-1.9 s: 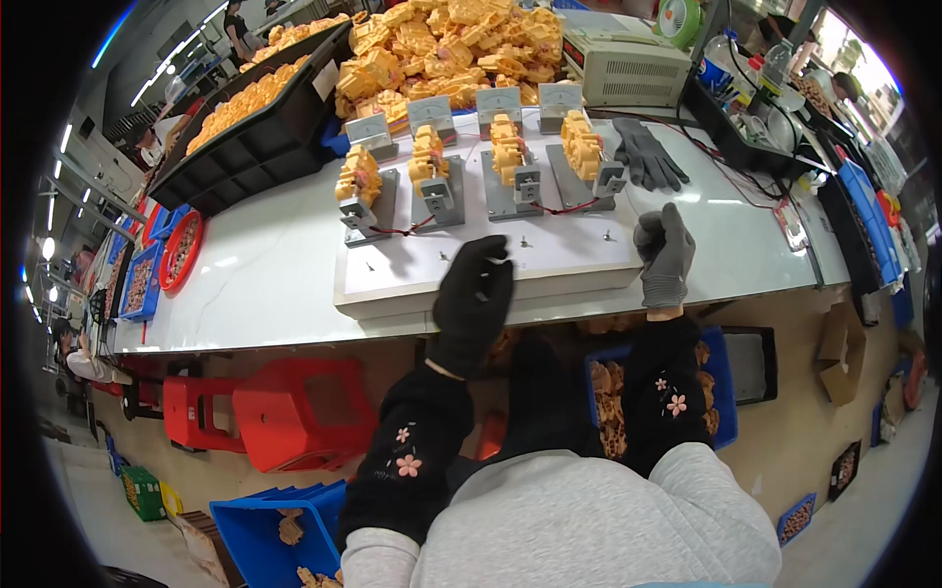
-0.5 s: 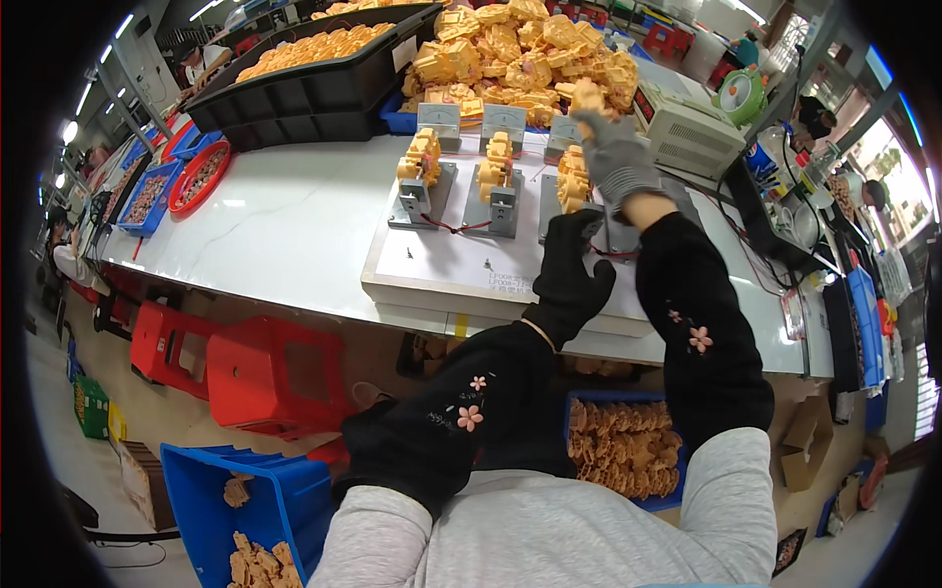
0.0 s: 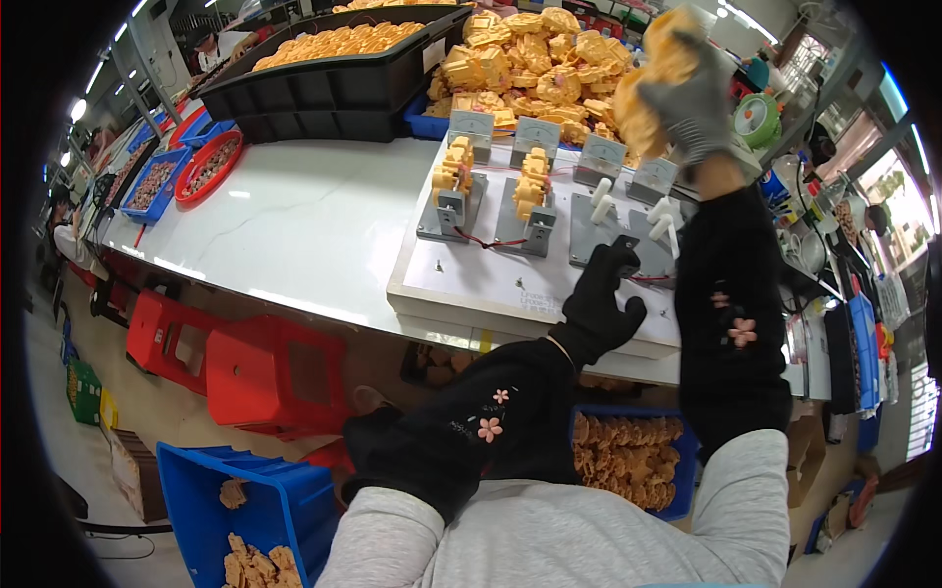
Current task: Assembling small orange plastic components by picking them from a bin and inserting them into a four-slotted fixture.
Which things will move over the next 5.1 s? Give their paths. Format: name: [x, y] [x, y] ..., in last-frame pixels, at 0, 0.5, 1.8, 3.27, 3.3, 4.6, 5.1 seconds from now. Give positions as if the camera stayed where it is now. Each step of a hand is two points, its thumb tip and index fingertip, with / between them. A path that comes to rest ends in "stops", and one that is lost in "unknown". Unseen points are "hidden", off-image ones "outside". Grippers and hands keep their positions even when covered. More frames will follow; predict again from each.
orange plastic component: [673, 44] [699, 52] hidden hidden hidden hidden hidden
orange plastic component: [639, 112] [678, 84] hidden hidden hidden hidden hidden
orange plastic component: [531, 182] [531, 182] [538, 181] [518, 56] [505, 72] hidden hidden
orange plastic component: [453, 169] [453, 169] [453, 169] [453, 169] [453, 169] [588, 49] [571, 73]
left hand: [637, 298]/[639, 257] [549, 369]/[561, 337] [546, 286]/[552, 232] [469, 250]/[474, 216] [462, 243]/[460, 210] [345, 329]/[340, 313] [326, 336]/[320, 325]
right hand: [654, 84]/[683, 45] [680, 72]/[696, 48] [541, 217]/[539, 177] [499, 91]/[518, 65] [487, 112]/[500, 85] [592, 33]/[620, 39] [613, 48]/[624, 53]

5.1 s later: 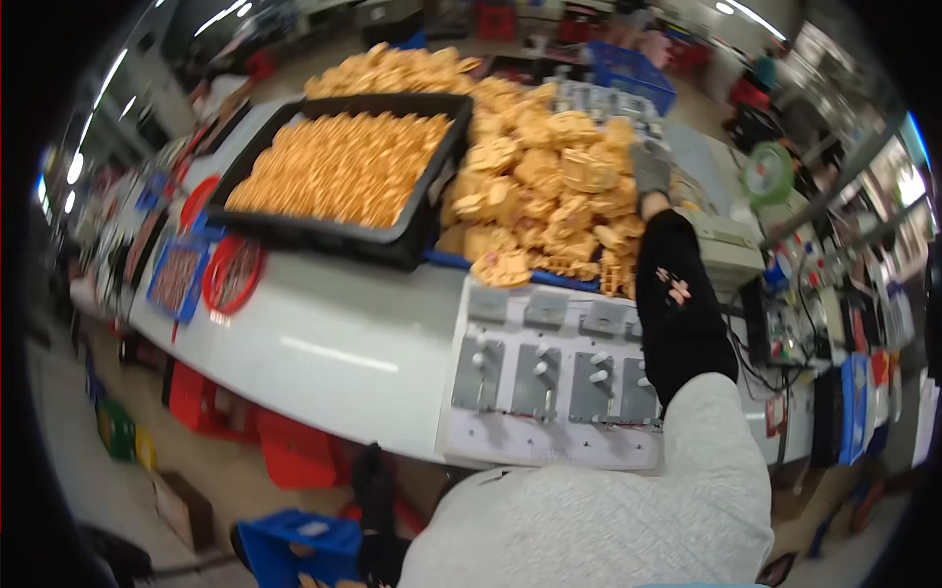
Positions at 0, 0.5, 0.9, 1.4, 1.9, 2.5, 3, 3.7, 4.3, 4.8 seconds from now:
large blue plastic bin: [302, 553] [302, 553] [302, 553] [302, 553] [309, 526] [299, 537] [311, 535] [306, 516] stops
left hand: [385, 460]/[377, 449] [377, 502]/[367, 494] [370, 557]/[350, 578] [351, 511]/[339, 525] outside/[375, 585] outside [380, 553]/[376, 553] [334, 552]/[321, 551] [306, 543]/[298, 537] [414, 504]/[404, 479]
right hand: [634, 146]/[645, 143] [463, 209]/[462, 199] [386, 251]/[382, 245] [390, 263]/[388, 255] [340, 482]/[326, 467] [321, 471]/[313, 464] [326, 429]/[313, 414] [389, 405]/[375, 377] [649, 442]/[651, 422] [513, 519]/[513, 493]

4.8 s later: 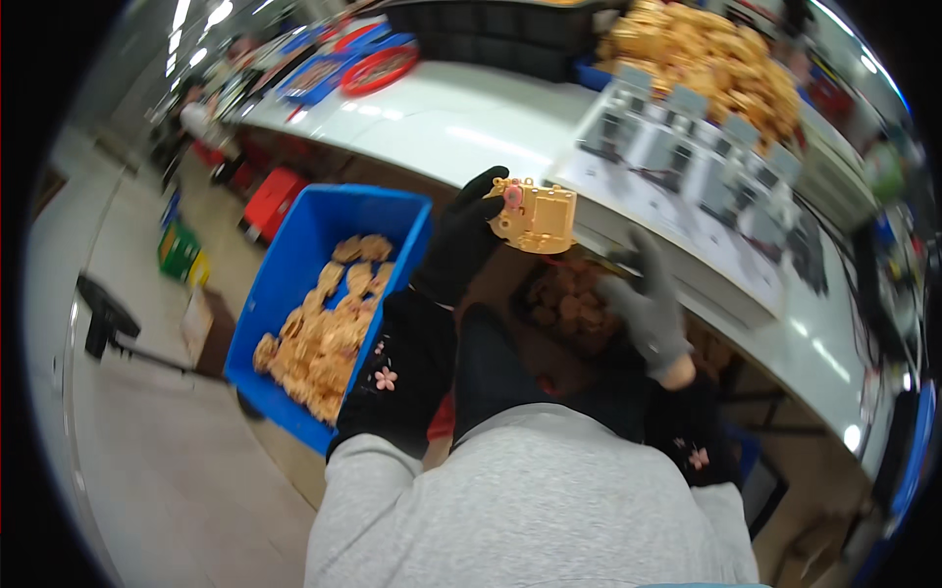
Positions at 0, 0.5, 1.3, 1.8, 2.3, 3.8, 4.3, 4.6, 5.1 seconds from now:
orange plastic component: [533, 216] [591, 192] [797, 172] [771, 218] [776, 205] stops
orange plastic component: hidden hidden hidden hidden hidden [323, 240] [473, 183] [562, 146] [736, 132]
left hand: [499, 205]/[499, 178] [619, 214]/[616, 196] [803, 197]/[801, 168] [797, 199]/[795, 185] [487, 122]/[487, 103] [326, 248]/[316, 239] [448, 191]/[485, 162] [592, 168]/[585, 139] [732, 137]/[732, 96]
right hand: [617, 278]/[625, 240] [779, 257]/[799, 249] [773, 247]/[781, 246] [776, 242]/[789, 238] [782, 286]/[791, 281] [766, 246]/[775, 229] [726, 225]/[740, 215] [722, 220]/[735, 208] [712, 219]/[727, 204]

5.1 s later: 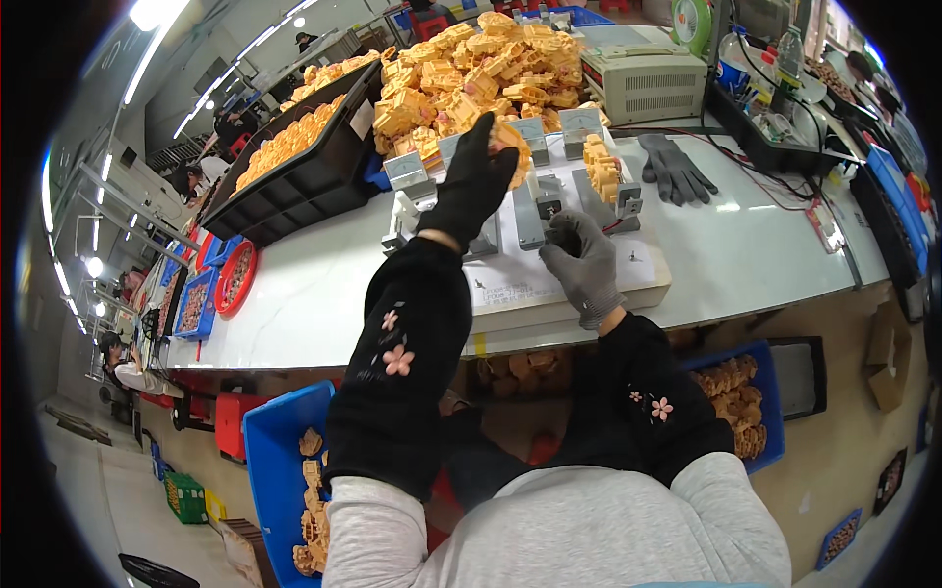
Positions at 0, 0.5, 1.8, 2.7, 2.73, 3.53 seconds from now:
orange plastic component: [506, 150] [542, 181] stops
orange plastic component: hidden hidden hidden [440, 180] [451, 176] [483, 192]
left hand: [510, 154]/[486, 112] [562, 165]/[558, 151] [373, 452]/[353, 448] [437, 176]/[409, 150] [450, 171]/[422, 145] [486, 204]/[472, 158]
right hand: [545, 249]/[550, 222] [552, 245]/[563, 220] [582, 239]/[579, 223] [470, 275]/[472, 238] [473, 275]/[475, 237] [477, 276]/[480, 232]

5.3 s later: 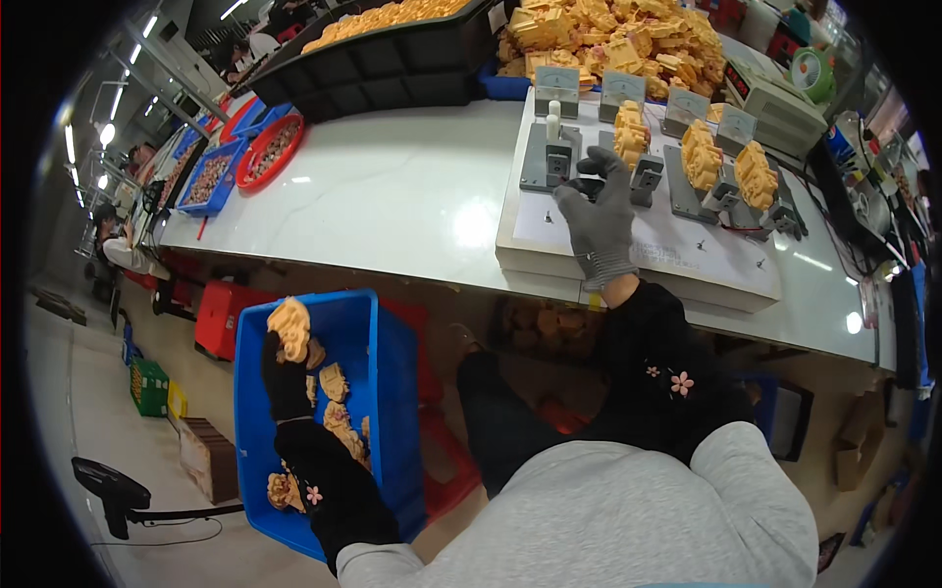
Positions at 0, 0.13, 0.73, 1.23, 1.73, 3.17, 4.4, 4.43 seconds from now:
orange plastic component: [290, 328] [318, 268] [551, 107] [548, 119] stops
left hand: [281, 337]/[285, 325] [300, 270]/[309, 249] [558, 101]/[543, 68] [434, 127]/[423, 119] [517, 140]/[533, 151] [601, 170]/[599, 160] [688, 195]/[684, 160] [692, 197]/[688, 160]
right hand: [558, 196]/[578, 154] [555, 189]/[572, 149] [545, 207]/[543, 170] [579, 244]/[575, 205] [718, 240]/[716, 225] [714, 242]/[713, 227] [706, 243]/[703, 228] [707, 243]/[704, 229]

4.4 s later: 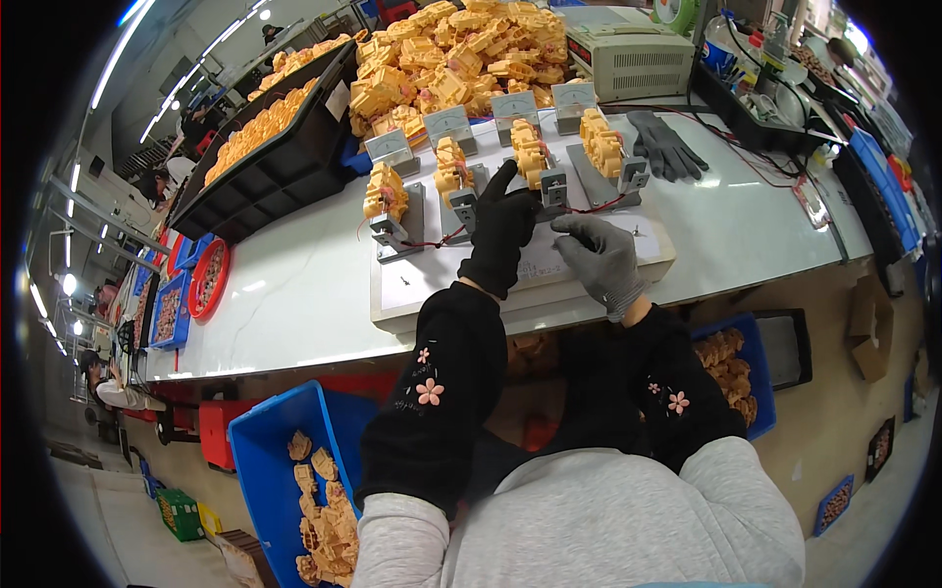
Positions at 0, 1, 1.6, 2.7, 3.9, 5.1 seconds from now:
left hand: [536, 202]/[525, 165] [406, 283]/[394, 269] [477, 258]/[434, 213] [502, 212]/[461, 156] [475, 227]/[463, 163] [479, 226]/[458, 161]
right hand: [565, 240]/[558, 226] [643, 225]/[642, 211] [648, 212]/[647, 208] stops

